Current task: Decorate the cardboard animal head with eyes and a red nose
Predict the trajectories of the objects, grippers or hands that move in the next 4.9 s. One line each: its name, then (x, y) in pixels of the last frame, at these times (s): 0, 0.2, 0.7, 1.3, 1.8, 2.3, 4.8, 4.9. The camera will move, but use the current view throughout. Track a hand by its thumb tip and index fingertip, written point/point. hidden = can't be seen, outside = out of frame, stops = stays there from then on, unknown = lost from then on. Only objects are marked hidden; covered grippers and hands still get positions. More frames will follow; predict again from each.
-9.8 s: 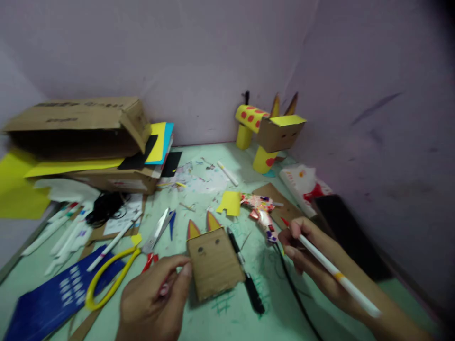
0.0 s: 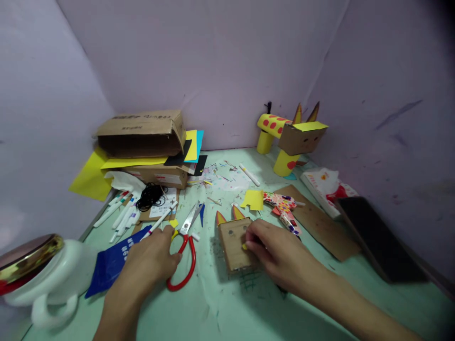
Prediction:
scissors with red and yellow handles: (182, 235) (181, 234) (181, 216) (209, 231) (216, 236) (218, 240) (238, 230) (233, 226)
small yellow paper oval: (244, 246) (244, 246) hidden hidden hidden hidden (258, 262) (253, 259)
left hand: (172, 251)/(173, 245) (169, 255)/(176, 240) (172, 231)/(172, 207) (230, 251)/(220, 225) (239, 261)/(225, 233) (244, 271)/(232, 236) (257, 263)/(247, 221) (256, 261)/(246, 218)
right hand: (252, 241)/(249, 248) (259, 236)/(254, 242) (250, 246)/(245, 250) (254, 260)/(252, 280) (251, 284)/(243, 298) unknown

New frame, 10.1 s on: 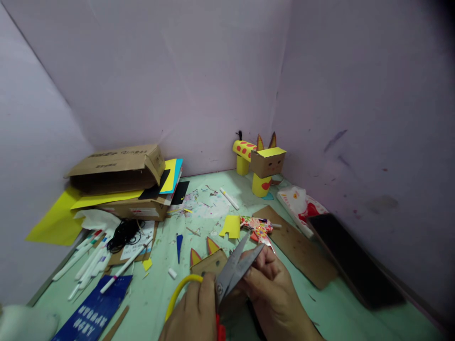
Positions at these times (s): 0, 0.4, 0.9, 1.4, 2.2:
small yellow paper oval: hidden hidden hidden (232, 280) (220, 329)
right hand: (242, 266)/(259, 271) (237, 275)/(260, 268) (237, 273)/(260, 266) (230, 279)/(247, 261) outside/(223, 287)

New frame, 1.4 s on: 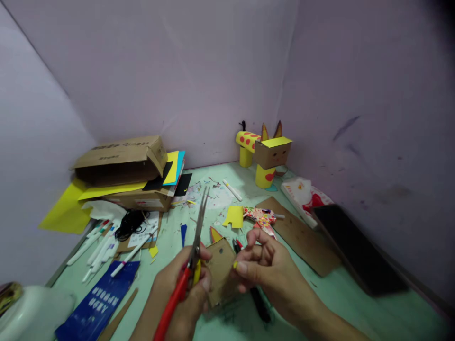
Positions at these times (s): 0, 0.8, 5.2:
small yellow paper oval: (235, 266) (223, 311) hidden
right hand: (233, 266)/(250, 249) (219, 322)/(226, 273) (244, 270)/(254, 232)

